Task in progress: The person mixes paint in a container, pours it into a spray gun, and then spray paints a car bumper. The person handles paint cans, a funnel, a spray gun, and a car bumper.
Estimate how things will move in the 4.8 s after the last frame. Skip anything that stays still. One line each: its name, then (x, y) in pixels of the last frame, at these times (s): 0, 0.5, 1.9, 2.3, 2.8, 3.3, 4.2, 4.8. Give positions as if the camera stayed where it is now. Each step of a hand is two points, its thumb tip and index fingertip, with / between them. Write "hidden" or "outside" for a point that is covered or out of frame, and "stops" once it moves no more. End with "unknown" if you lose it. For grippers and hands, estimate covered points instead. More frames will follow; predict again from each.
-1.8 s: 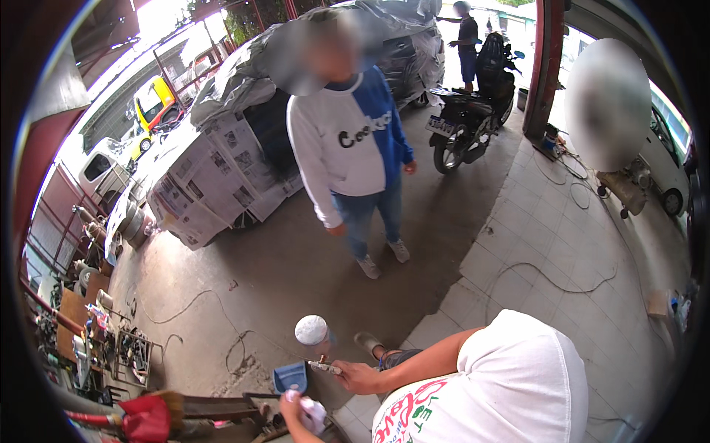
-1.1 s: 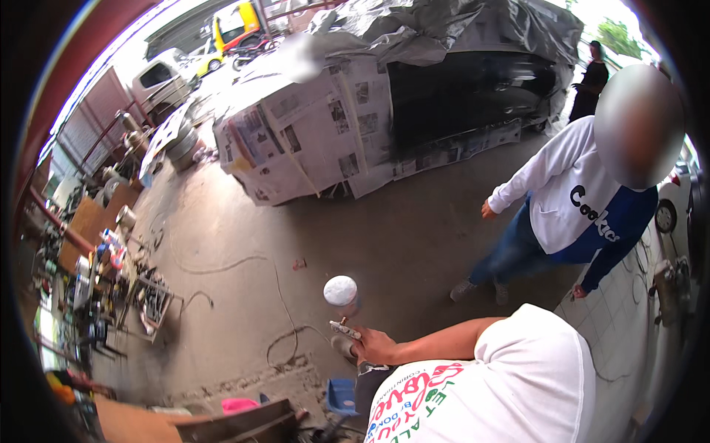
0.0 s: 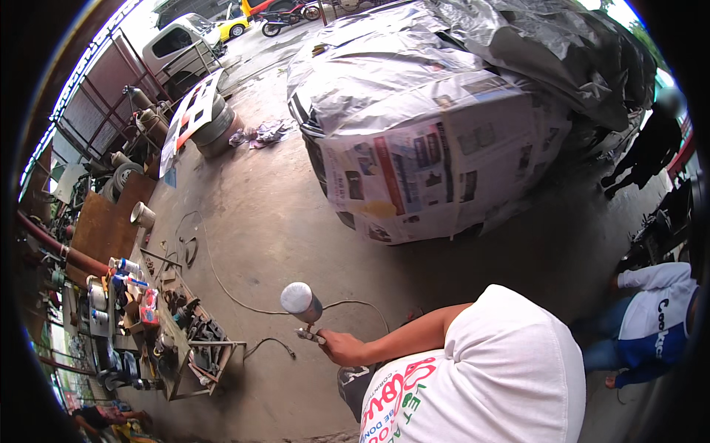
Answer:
metal paint spray gun with cup: (307, 313) (229, 252) (194, 172) (184, 164) (184, 143) (189, 134) (217, 106) (236, 86)
crumpled white rag: (325, 417) (249, 367) (185, 263) (175, 227) (178, 169) (183, 164) hidden hidden
left hand: (367, 412)/(367, 412) (248, 348)/(250, 347) (189, 251)/(190, 254) (175, 215)/(176, 220) (174, 163)/(176, 162) (177, 159)/(182, 157) (186, 163)/(187, 166) (220, 132)/(222, 135)
right hand: (320, 345)/(319, 337) (231, 278)/(234, 271) (188, 186)/(191, 183) (178, 176)/(181, 174) (178, 154)/(181, 152) (181, 144)/(185, 141) (209, 115)/(213, 112) (230, 93)/(233, 88)

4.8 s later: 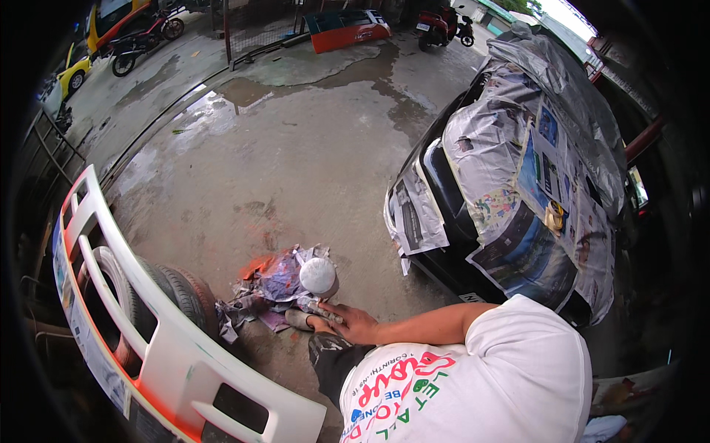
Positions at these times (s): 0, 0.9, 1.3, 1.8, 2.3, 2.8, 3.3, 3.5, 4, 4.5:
metal paint spray gun with cup: (322, 291) (160, 221) (154, 220) (157, 211) (159, 212) (176, 193) (205, 209) (228, 226) (239, 225) (238, 226)
crumpled white rag: hidden hidden hidden hidden (317, 302) (185, 215) (249, 236) (255, 249) (277, 249) (279, 253)
black air hose: hidden (239, 190) (227, 170) (211, 180) (218, 178) (241, 183) (273, 191) (289, 194) (299, 196) (291, 189)
left hand: (323, 389)/(330, 388) (326, 355)/(332, 354) (327, 313)/(335, 314) (327, 287)/(334, 290) (313, 292)/(319, 300) (177, 205)/(181, 221) (215, 226)/(220, 237) (236, 235)/(228, 236) (263, 234)/(248, 231) (269, 259)/(260, 262)
right hand: (333, 325)/(323, 302) (171, 243)/(160, 231) (165, 235)/(155, 228) (168, 226)/(158, 219) (172, 225)/(161, 219) (192, 206)/(177, 200) (233, 236)/(216, 226) (258, 245)/(242, 245) (272, 241)/(264, 244) (267, 239)/(263, 239)

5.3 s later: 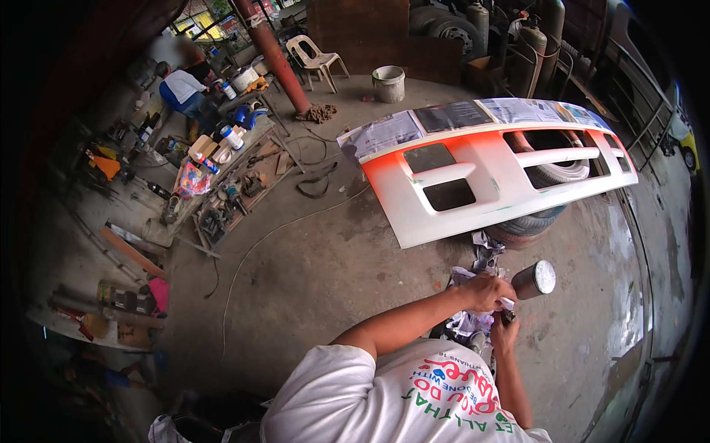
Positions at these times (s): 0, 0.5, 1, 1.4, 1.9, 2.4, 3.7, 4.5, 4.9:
metal paint spray gun with cup: (520, 289) (510, 286) (502, 295) (502, 299) (489, 302) (455, 301) (482, 280) (600, 234) (627, 219)
crumpled white rag: (479, 315) (454, 337) (445, 346) (436, 346) (430, 348) (358, 324) (314, 337) (443, 350) (518, 307)
black air hose: hidden hidden hidden (481, 367) (486, 366) (491, 371) (519, 379) (594, 348) (621, 273)
left hand: (503, 307)/(514, 299) (470, 335)/(479, 328) (460, 341)/(461, 337) (454, 343)/(454, 341) (443, 349)/(444, 344) (380, 321)/(374, 320) (336, 334)/(329, 330) (460, 336)/(450, 339) (527, 304)/(518, 308)
right hand: (498, 310)/(497, 306) (509, 289)/(490, 301) (486, 296)/(474, 307) (477, 304)/(474, 308) (463, 306)/(458, 313) (427, 315)/(438, 307) (457, 295)/(467, 287) (591, 244)/(592, 240) (621, 226)/(620, 224)

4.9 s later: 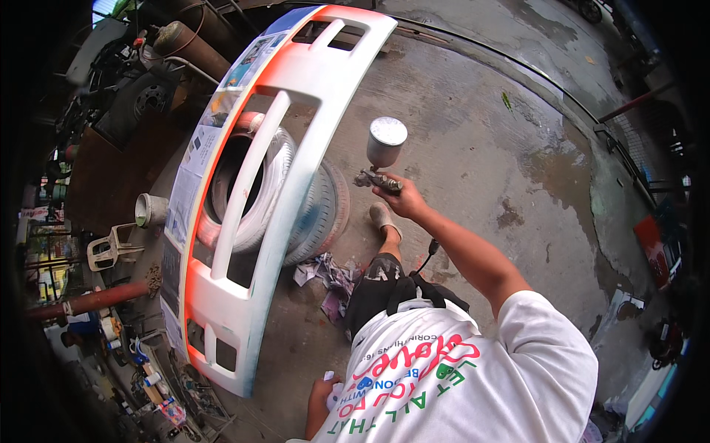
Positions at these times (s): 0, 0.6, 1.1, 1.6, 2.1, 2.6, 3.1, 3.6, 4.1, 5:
metal paint spray gun with cup: (380, 159) (420, 51) (433, 9) (419, 11) (394, 51) (381, 36) outside outside outside outside
crumpled white rag: (334, 390) (348, 301) (422, 286) (409, 279) (394, 306) (394, 308) (413, 248) (416, 226) (417, 232) (447, 72)
black air hose: (427, 258) (464, 115) (469, 71) (466, 73) (460, 113) (453, 114) (453, 57) (448, 39) (443, 34) (441, 43)
left hand: (341, 378)/(339, 383) (346, 273)/(346, 280) (410, 260)/(411, 270) (396, 255)/(395, 264) (386, 285)/(382, 294) (386, 287)/(382, 297) (404, 219)/(402, 234) (410, 205)/(407, 215) (406, 209)/(404, 222) (448, 60)/(438, 56)
right hand: (374, 191)/(376, 178) (420, 69)/(421, 65) (428, 20)/(429, 20) (413, 23)/(415, 23) (390, 73)/(391, 66) (381, 58)/(383, 59) (403, 9)/(407, 11) outside outside outside

